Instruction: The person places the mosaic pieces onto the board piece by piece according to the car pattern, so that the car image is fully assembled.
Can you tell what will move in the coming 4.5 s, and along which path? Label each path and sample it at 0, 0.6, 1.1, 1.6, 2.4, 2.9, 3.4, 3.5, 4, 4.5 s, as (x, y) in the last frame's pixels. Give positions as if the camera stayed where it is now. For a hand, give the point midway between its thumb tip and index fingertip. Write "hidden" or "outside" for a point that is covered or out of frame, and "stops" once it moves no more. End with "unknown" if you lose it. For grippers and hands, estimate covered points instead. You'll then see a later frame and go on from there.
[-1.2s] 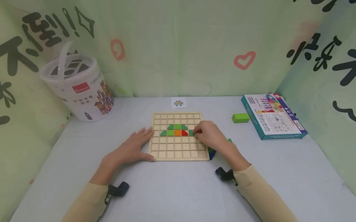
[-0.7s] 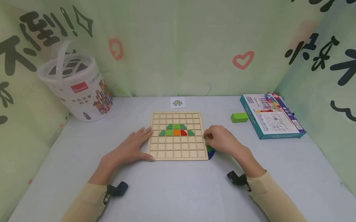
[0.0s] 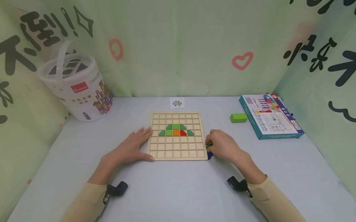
dark green quarter-circle tile: (209, 146) (201, 139) (177, 141) (163, 141) stops
right hand: (211, 148) (203, 140) (180, 139) (167, 138) (168, 140) (167, 140) (168, 138) (168, 138) (172, 139) (192, 139)

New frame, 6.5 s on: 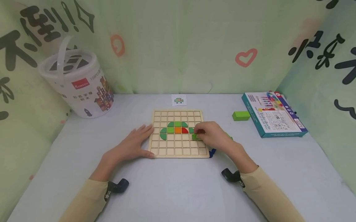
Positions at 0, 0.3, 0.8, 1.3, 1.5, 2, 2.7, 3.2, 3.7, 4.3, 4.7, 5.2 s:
light green square tile: (195, 137) (181, 136) (171, 136) stops
light green square tile: (224, 136) (224, 136) (224, 136) (224, 136) (224, 136) (224, 136) (225, 135) (225, 134) (216, 133) (190, 135) (179, 135) (177, 137)
right hand: (200, 135) (187, 134) (177, 134) (177, 137) (181, 136) (200, 134) (227, 133) (228, 132) (219, 130) (194, 131) (184, 132) (183, 136)

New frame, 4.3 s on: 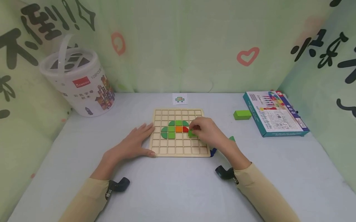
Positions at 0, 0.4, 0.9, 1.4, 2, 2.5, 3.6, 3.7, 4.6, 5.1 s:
light green square tile: (191, 134) (180, 134) stops
light green square tile: (227, 144) (227, 144) (227, 144) (227, 144) hidden hidden (215, 136) (210, 137) (186, 135) (186, 136)
right hand: (195, 131) (185, 131) (184, 135) (184, 136) (199, 138) (219, 138) (221, 134) (215, 134) (192, 132) (191, 134)

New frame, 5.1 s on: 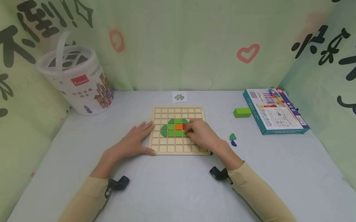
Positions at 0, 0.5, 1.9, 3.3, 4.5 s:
dark green quarter-circle tile: (233, 137) (233, 137) (232, 135) (196, 133) (194, 133)
right hand: (191, 132) (194, 128) (233, 136) (201, 131) (199, 132)

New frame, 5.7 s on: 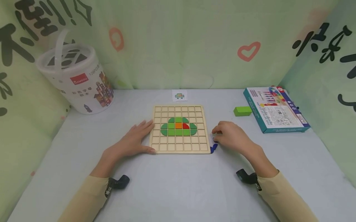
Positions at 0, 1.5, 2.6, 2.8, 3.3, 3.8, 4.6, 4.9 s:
blue semicircle tile: (215, 139) (187, 140) stops
blue semicircle tile: (215, 146) (215, 146) (215, 146) (214, 147) (213, 144) (193, 136) (186, 138) (187, 138)
right hand: (217, 136) (192, 138) (212, 141) (216, 144) (218, 143) (199, 135) (191, 137) (194, 136)

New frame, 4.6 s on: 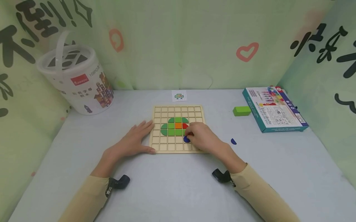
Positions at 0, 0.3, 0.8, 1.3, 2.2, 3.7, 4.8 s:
blue semicircle tile: (212, 150) (212, 150) (212, 150) (212, 148) (211, 146) (170, 141) (171, 141)
right hand: (191, 136) (194, 136) (211, 145) (214, 148) (212, 145) (176, 140) (225, 136)

